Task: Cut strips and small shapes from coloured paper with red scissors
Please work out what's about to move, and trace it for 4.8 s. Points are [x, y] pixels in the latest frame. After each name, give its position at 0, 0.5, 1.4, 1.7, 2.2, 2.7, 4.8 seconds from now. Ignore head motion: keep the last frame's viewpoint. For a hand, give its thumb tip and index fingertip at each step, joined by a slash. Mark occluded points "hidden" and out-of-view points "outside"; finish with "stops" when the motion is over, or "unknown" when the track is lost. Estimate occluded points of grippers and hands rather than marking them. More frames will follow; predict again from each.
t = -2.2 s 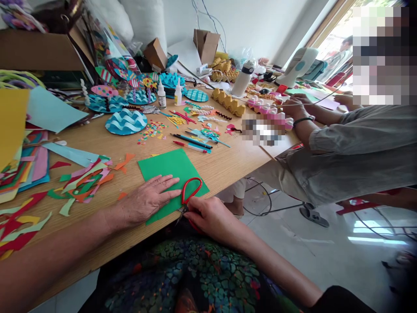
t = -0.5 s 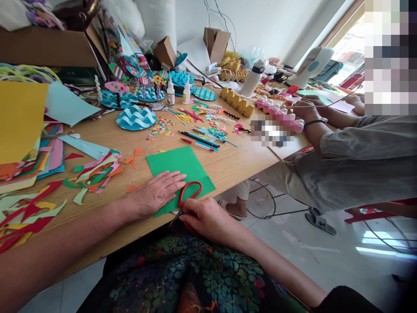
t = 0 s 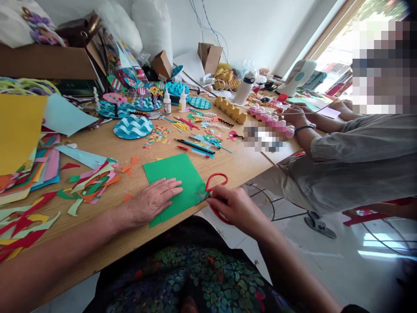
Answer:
red scissors: [214, 192] [222, 163] [220, 153] [220, 153] [220, 153] [220, 153] hidden
large green paper sheet: [176, 185] [178, 183] [177, 181] [178, 190] [178, 191] [160, 169] [10, 139]
green paper strip: hidden hidden hidden hidden [196, 184] [199, 171] hidden
left hand: [171, 199]/[182, 192] [177, 211]/[183, 194] [180, 207]/[179, 197] [167, 183]/[173, 181] [156, 174]/[156, 167] [139, 151]/[145, 147] outside
right hand: [209, 201]/[213, 206] [219, 170]/[221, 173] [196, 198]/[192, 194] [200, 183]/[195, 181] [198, 169]/[194, 166] [195, 166]/[189, 162] unknown

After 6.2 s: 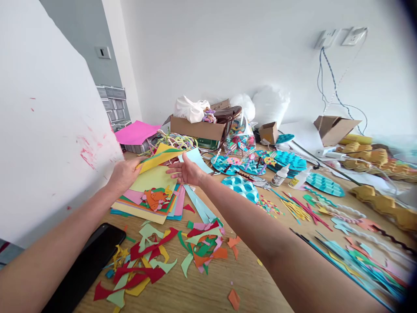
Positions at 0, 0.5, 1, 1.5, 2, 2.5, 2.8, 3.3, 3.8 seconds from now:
large green paper sheet: [168, 154] [167, 162] [167, 166] [167, 166] [166, 181] stops
yellow paper sheet: [158, 157] [165, 155] [164, 156] [165, 156] [148, 167] [160, 163] stops
bunch of orange paper scraps: [156, 198] [156, 198] [151, 199] [159, 194] [172, 166] [161, 184] [164, 183] stops
left hand: [141, 165]/[147, 159] [147, 167]/[151, 163] [148, 171]/[154, 168] [149, 172]/[155, 168] [145, 193]/[159, 186] [148, 202]/[158, 194] [182, 210]/[189, 203] [345, 282]/[340, 277] [335, 290]/[330, 280]
right hand: [173, 161]/[168, 170] [153, 208]/[155, 190] [155, 207]/[157, 197] [161, 200]/[162, 197] [169, 169]/[172, 166] [162, 185]/[163, 175] [200, 187]/[196, 183] outside outside

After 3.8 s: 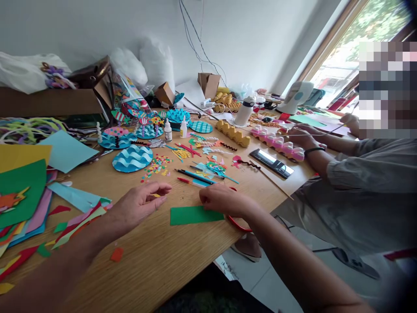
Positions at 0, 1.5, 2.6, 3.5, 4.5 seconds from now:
red scissors: [236, 217] [228, 207] [181, 179] [160, 168] [161, 167]
green paper strip: [197, 215] [104, 162] [85, 152] [97, 153] [124, 163]
left hand: [167, 197]/[174, 191] [148, 178]/[143, 179] [127, 164]/[125, 173] [137, 162]/[134, 173] [150, 173]/[149, 181]
right hand: [208, 205]/[205, 207] [234, 216]/[232, 219] [169, 178]/[178, 173] [143, 173]/[155, 168] [144, 173]/[156, 165]

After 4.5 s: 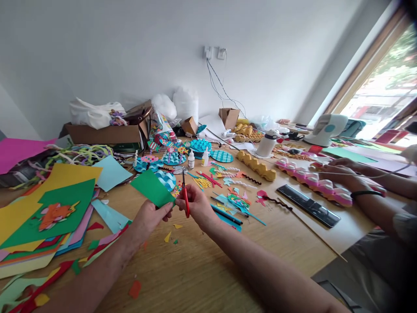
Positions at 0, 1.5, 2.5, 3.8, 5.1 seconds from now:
red scissors: [186, 198] [180, 214] stops
green paper strip: [152, 189] [122, 167] [131, 171] [137, 175] [146, 181]
left hand: [175, 203]/[174, 210] [163, 188]/[163, 193] [169, 193]/[169, 194] [163, 189]/[162, 197] [170, 195]/[168, 202]
right hand: [171, 203]/[181, 195] [167, 211]/[180, 213] [167, 212]/[182, 215] stops

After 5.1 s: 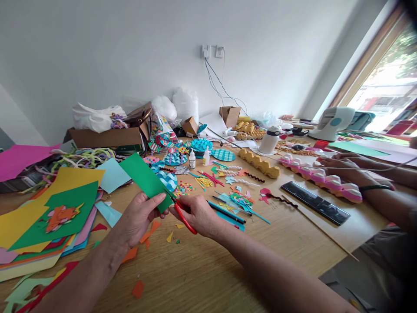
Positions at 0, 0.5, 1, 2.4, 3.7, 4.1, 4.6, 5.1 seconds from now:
green paper strip: [146, 181] [145, 181] [146, 185] [151, 191] [157, 198] [157, 198] [158, 199] [162, 204]
left hand: [170, 194]/[168, 201] [168, 194]/[166, 201] [166, 192]/[165, 196] [165, 190]/[165, 192] [166, 191]/[166, 191] [167, 192]/[167, 193] [163, 189]/[161, 193] [169, 193]/[168, 193]

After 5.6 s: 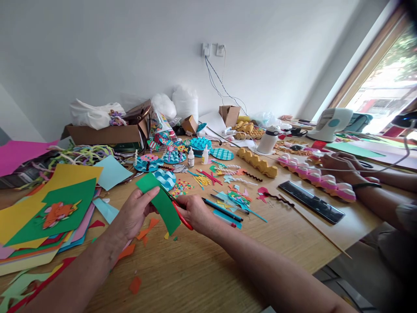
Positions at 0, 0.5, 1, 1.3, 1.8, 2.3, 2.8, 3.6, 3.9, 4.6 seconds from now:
red scissors: [179, 210] [178, 212] [178, 210] [178, 211] [178, 211] [178, 210] [178, 211] [179, 211] [178, 210] [189, 194]
green paper strip: [161, 201] [165, 207] [165, 208] [165, 208] [167, 213] [168, 214] [171, 219] [174, 223] [175, 223] [182, 231]
left hand: [163, 188]/[162, 192] [167, 192]/[168, 191] [166, 191]/[166, 191] [163, 189]/[164, 193] [167, 192]/[167, 194] [162, 189]/[162, 185] [168, 193]/[167, 191] [170, 195]/[169, 194] [169, 195]/[171, 192] [174, 204]/[180, 197]
right hand: [169, 207]/[180, 215] [169, 208]/[181, 215] [169, 207]/[181, 214] [169, 208]/[182, 214] [169, 208]/[181, 214] [169, 208]/[179, 215] [169, 207]/[178, 215] [170, 207]/[179, 214] [168, 207]/[179, 214] [179, 189]/[182, 196]

